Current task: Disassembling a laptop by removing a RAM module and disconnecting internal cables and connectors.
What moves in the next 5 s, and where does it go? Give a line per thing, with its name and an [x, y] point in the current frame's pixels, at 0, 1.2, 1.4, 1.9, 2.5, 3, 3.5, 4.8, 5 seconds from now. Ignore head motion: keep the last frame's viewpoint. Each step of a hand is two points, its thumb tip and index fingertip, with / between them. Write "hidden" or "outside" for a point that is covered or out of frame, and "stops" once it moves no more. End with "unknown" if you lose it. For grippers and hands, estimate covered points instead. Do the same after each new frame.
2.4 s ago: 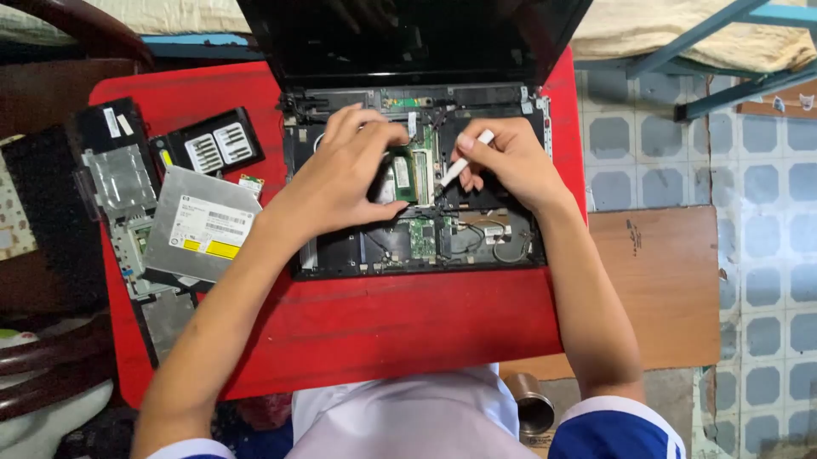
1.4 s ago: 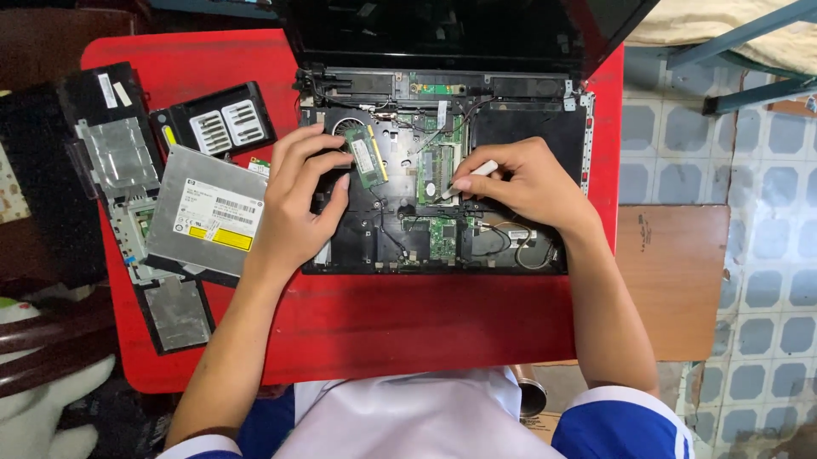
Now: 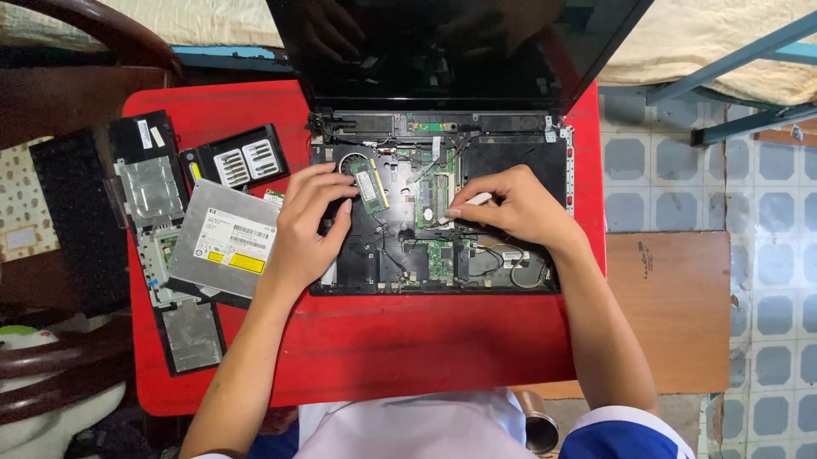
white precision screwdriver: [472, 203] [472, 204] [472, 203] [471, 189] [471, 176] [470, 177] [469, 169] [471, 181] [470, 181]
left hand: [350, 200]/[358, 193] [352, 201]/[360, 194] [352, 201]/[360, 194] [351, 201]/[359, 194] [351, 201]/[359, 194] [353, 202]/[361, 196] [368, 205]/[378, 201] [425, 230]/[428, 186] [428, 227]/[430, 183]
right hand: [456, 214]/[452, 210] [458, 215]/[456, 217] [458, 215]/[453, 213] [459, 195]/[450, 185] [462, 179]/[456, 166] [465, 178]/[454, 162] [459, 171]/[450, 155] [470, 182]/[460, 178] [469, 182]/[456, 180]

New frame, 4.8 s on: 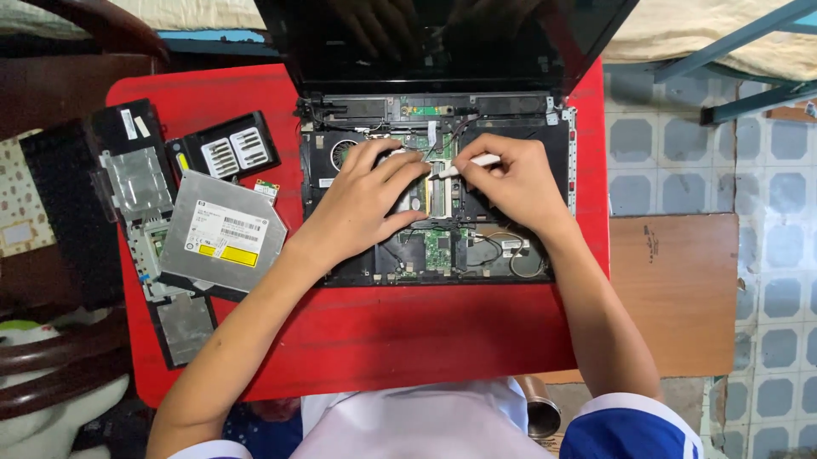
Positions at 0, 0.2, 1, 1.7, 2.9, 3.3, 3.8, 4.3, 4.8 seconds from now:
green RAM module with orange sticker: [419, 191] [419, 189] [421, 193] [407, 193] [312, 165] [303, 163] [310, 164] [314, 168] [325, 173]
white precision screwdriver: [468, 166] [467, 166] [467, 175] [460, 180] [465, 172] [464, 172] [645, 92] [666, 79] [648, 77]
left hand: [421, 218]/[424, 172] [425, 215]/[425, 169] [428, 217]/[435, 175] [418, 228]/[428, 159] [273, 191]/[302, 113] [263, 181]/[297, 109] [285, 185]/[298, 111] [286, 187]/[308, 112] [297, 192]/[318, 116]
right hand: [468, 167]/[456, 163] [466, 168]/[452, 166] [460, 179]/[448, 176] [455, 186]/[444, 180] [457, 171]/[447, 167] [456, 173]/[447, 169] [667, 86]/[660, 74] [677, 78]/[673, 72] [662, 76]/[659, 75]

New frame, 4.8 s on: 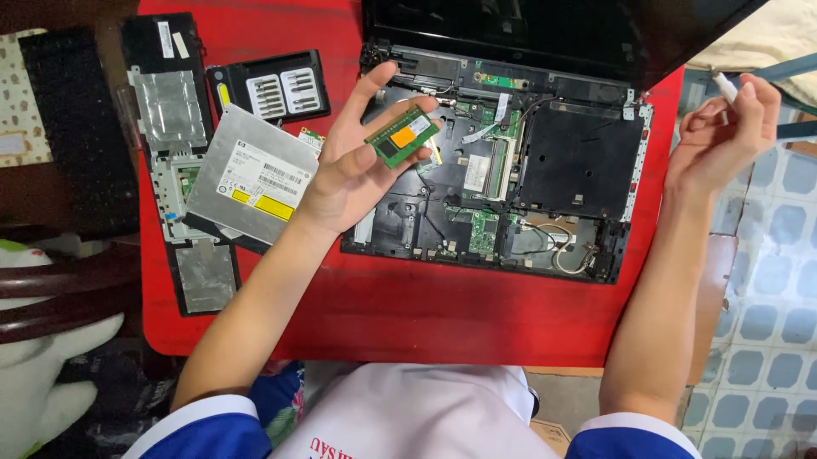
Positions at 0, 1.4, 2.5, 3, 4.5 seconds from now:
green RAM module with orange sticker: [403, 136] [403, 145] [312, 92] [325, 97] [315, 108]
white precision screwdriver: [726, 88] [708, 90] [707, 90] [747, 93] hidden
left hand: [371, 152]/[392, 70] [373, 160]/[398, 76] [279, 100]/[298, 46] [341, 107]/[331, 60] [336, 119]/[335, 84]
right hand: [742, 90]/[738, 88] [718, 83]/[715, 82] [716, 80]/[710, 84] [776, 105]/[727, 138] [433, 188]/[434, 176]

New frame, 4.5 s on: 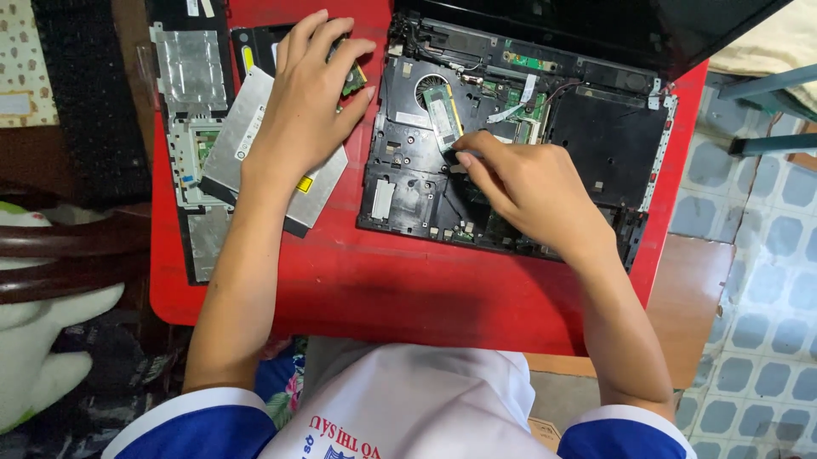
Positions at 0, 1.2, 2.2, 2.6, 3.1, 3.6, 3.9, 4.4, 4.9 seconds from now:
left hand: [367, 88]/[369, 50] [364, 87]/[368, 53] [165, 15]/outside [136, 27]/outside [142, 24]/outside [190, 33]/outside [387, 71]/[395, 37] [398, 80]/[390, 49] [406, 103]/[407, 80]
right hand: [465, 161]/[465, 150] [463, 167]/[466, 159] [448, 164]/[464, 164] [453, 163]/[440, 145] [464, 167]/[417, 135] [450, 162]/[426, 145] [460, 163]/[412, 141] [444, 153]/[434, 142] [446, 150]/[443, 130]

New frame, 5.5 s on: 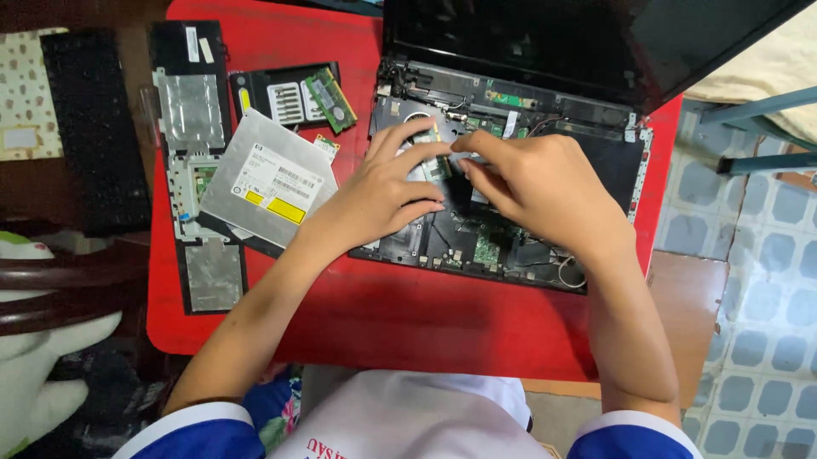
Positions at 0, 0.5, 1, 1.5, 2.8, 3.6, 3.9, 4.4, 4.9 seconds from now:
white precision screwdriver: hidden hidden [458, 165] [431, 170] hidden [418, 189] stops
left hand: [445, 205]/[433, 204] [446, 191]/[440, 192] [441, 201]/[446, 197] [439, 203]/[431, 195] [324, 118]/[344, 118] [352, 119]/[366, 114] [356, 119]/[365, 115] [358, 122]/[367, 117] [363, 123]/[370, 120]
right hand: [466, 165]/[464, 152] [462, 175]/[459, 159] [461, 176]/[461, 161] [436, 183]/[437, 162] [440, 193]/[405, 160] [438, 197]/[422, 176] [450, 203]/[417, 173] [440, 197]/[402, 168] [426, 194]/[422, 187]

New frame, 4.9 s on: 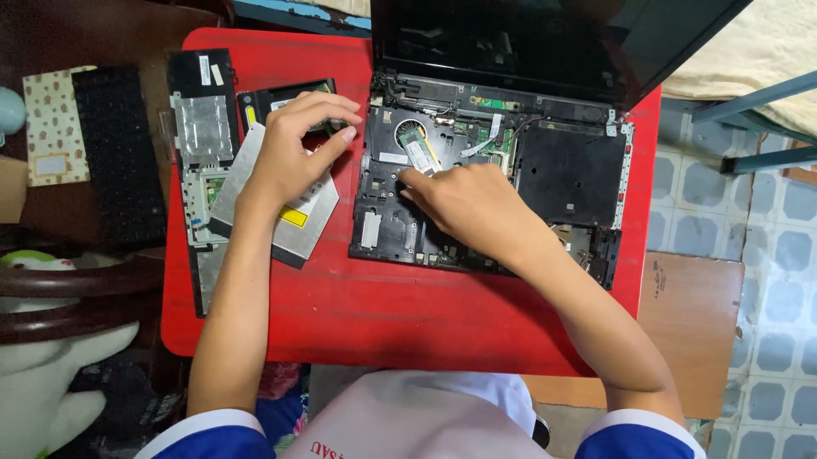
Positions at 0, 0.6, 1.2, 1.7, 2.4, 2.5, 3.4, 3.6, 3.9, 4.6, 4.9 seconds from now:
right hand: [416, 190]/[413, 185] [438, 195]/[404, 166] [428, 194]/[420, 185] [446, 200]/[393, 163] [429, 194]/[398, 176] [432, 194]/[397, 173] [434, 197]/[401, 167] [433, 199]/[403, 170] [430, 193]/[414, 174] [425, 198]/[411, 179] [431, 194]/[416, 184]

